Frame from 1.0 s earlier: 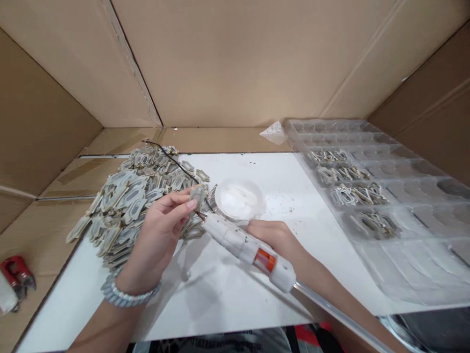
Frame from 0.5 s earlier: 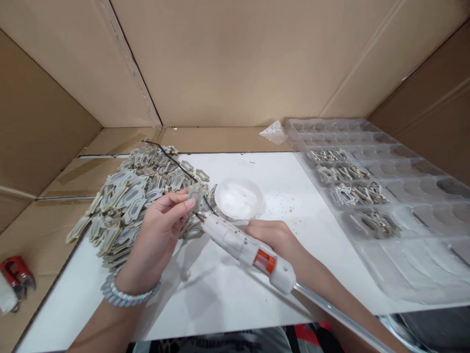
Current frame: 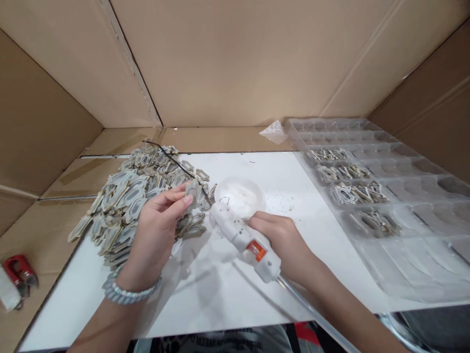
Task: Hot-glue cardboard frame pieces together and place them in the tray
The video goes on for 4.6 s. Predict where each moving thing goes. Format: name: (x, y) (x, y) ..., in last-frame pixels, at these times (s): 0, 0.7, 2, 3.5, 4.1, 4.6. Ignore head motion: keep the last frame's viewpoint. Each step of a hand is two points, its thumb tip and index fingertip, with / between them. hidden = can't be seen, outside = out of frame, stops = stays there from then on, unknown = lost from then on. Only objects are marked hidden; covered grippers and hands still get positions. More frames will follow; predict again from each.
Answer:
white hot glue gun: (245, 240) (258, 222) (282, 203) (258, 243) (258, 242) (263, 227)
gray cardboard frame piece: (192, 192) (146, 194) hidden hidden hidden hidden
gray cardboard frame piece: hidden hidden (262, 259) (191, 203) (190, 203) (196, 206)
left hand: (195, 196)/(187, 200) (158, 192)/(156, 197) (253, 259)/(259, 257) (190, 211)/(191, 211) (190, 209)/(191, 208) (196, 213)/(198, 213)
right hand: (251, 241)/(262, 248) (264, 231)/(263, 232) (266, 207)/(278, 220) (255, 235)/(262, 248) (254, 238)/(265, 248) (253, 228)/(263, 239)

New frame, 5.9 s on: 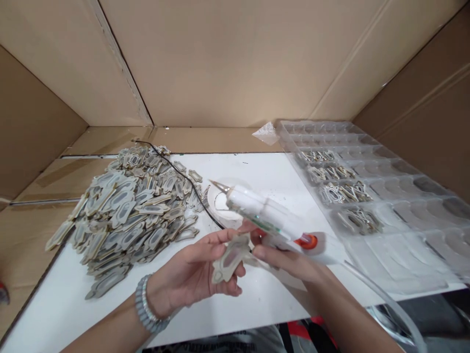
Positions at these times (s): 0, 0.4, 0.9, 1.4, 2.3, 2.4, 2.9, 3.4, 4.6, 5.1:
white hot glue gun: (278, 221) (273, 245) (260, 249) (259, 247) (262, 244) (264, 244) (275, 215) (275, 216) (291, 201) (286, 208)
gray cardboard frame piece: (231, 258) (167, 201) (173, 213) (176, 215) (170, 210) (171, 210) (150, 208) (151, 214) hidden hidden
gray cardboard frame piece: (274, 259) (274, 259) (274, 259) (274, 259) (274, 259) (274, 259) (274, 259) (274, 259) (270, 256) (200, 219)
left hand: (226, 248)/(248, 234) (179, 210)/(166, 188) (183, 219)/(173, 202) (185, 219)/(177, 207) (183, 217)/(162, 200) (183, 217)/(161, 200) (166, 214)/(141, 206) (159, 216)/(151, 204) (259, 259)/(271, 262) (203, 220)/(209, 215)
right hand: (245, 245)/(236, 238) (243, 256)/(252, 259) (242, 252)/(252, 263) (241, 250)/(260, 259) (243, 249)/(262, 257) (243, 248)/(261, 256) (248, 221)/(264, 233) (249, 225)/(263, 236) (261, 212)/(275, 221) (256, 215)/(274, 228)

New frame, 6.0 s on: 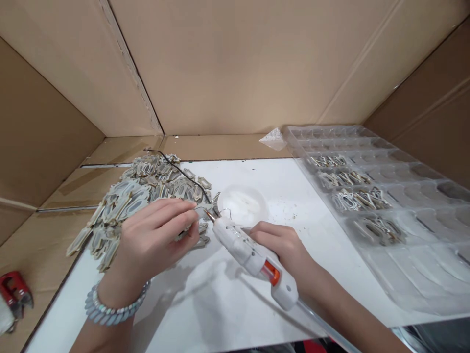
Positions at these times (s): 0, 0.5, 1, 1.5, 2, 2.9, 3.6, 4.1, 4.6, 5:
white hot glue gun: (255, 259) (250, 255) (249, 255) (253, 253) (267, 230) (285, 217) (290, 222) (277, 246) (271, 248) (271, 247)
gray cardboard frame piece: (197, 216) (198, 213) (199, 213) (198, 215) (203, 221) (255, 245) (256, 265) (193, 199) (196, 204) (195, 204)
left hand: (193, 219)/(197, 223) (192, 217)/(197, 221) (193, 219)/(198, 222) (192, 217)/(197, 220) (204, 224)/(209, 227) (246, 249)/(228, 234) (245, 262)/(261, 242) (195, 209)/(187, 179) (198, 214)/(192, 187) (201, 214)/(193, 188)
right hand: (252, 250)/(252, 260) (254, 250)/(255, 260) (255, 251)/(260, 262) (255, 253)/(264, 263) (254, 237)/(263, 245) (258, 248)/(247, 234) (274, 263)/(256, 247) (251, 265)/(263, 266) (246, 265)/(262, 269) (245, 265)/(261, 268)

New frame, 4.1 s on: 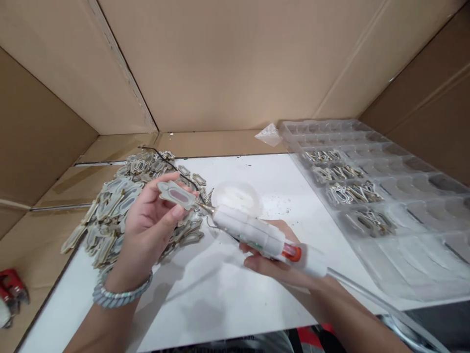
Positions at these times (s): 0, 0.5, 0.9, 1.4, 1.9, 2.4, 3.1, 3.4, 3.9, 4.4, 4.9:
white hot glue gun: (266, 239) (260, 242) (260, 241) (261, 240) (261, 239) (261, 239) (298, 193) (340, 189) (362, 225) (373, 233) (335, 227)
gray cardboard frame piece: (178, 194) (181, 198) (180, 199) (181, 201) (181, 201) (179, 201) (136, 203) (89, 211) hidden hidden hidden
left hand: (183, 204)/(175, 175) (186, 209)/(180, 183) (189, 209)/(180, 184) (188, 211)/(182, 186) (188, 212)/(183, 186) (187, 211)/(179, 186) (154, 209)/(124, 198) (107, 212)/(71, 210) (114, 194)/(94, 180) (74, 163)/(37, 145) (418, 128)/(428, 118)
right hand: (239, 258)/(252, 259) (234, 258)/(251, 262) (235, 258)/(251, 260) (233, 256)/(252, 259) (234, 254)/(255, 259) (235, 254)/(256, 262) (267, 203)/(272, 205) (308, 192)/(306, 196) (334, 226)/(325, 227) (338, 233)/(330, 235) (318, 223)/(307, 223)

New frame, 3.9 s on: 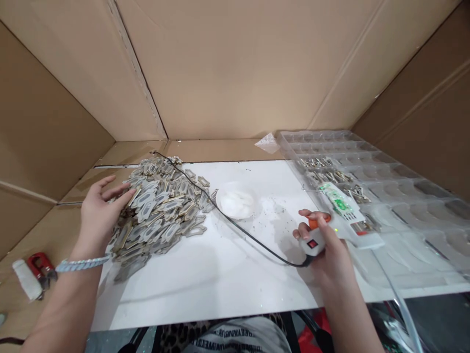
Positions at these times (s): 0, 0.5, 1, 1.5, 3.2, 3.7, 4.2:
white hot glue gun: (341, 216) (351, 223) (322, 221) (316, 217) stops
bunch of cardboard frame pieces: (366, 226) (366, 226) (366, 226) (366, 226) (367, 214) hidden hidden
left hand: (133, 190)/(117, 177) (109, 161)/(86, 147) (378, 137)/(387, 130) (378, 209)/(379, 203) (375, 218)/(376, 211) unknown
right hand: (317, 217)/(313, 220) (322, 223)/(317, 227) (306, 215)/(298, 218) (306, 212)/(295, 214) (305, 219)/(296, 219) stops

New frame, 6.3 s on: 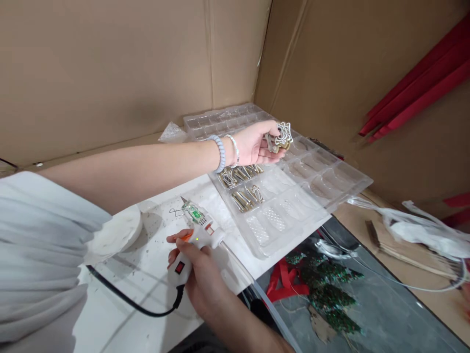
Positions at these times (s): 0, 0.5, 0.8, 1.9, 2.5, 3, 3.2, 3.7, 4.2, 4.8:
white hot glue gun: (198, 227) (197, 229) (197, 228) (197, 229) (198, 227) (191, 237) (188, 241) (189, 240) (187, 237) (188, 236)
bunch of cardboard frame pieces: (279, 137) (266, 144) (260, 148) (256, 194) (276, 169) (159, 283) (95, 345) (93, 339) (90, 352) (113, 323)

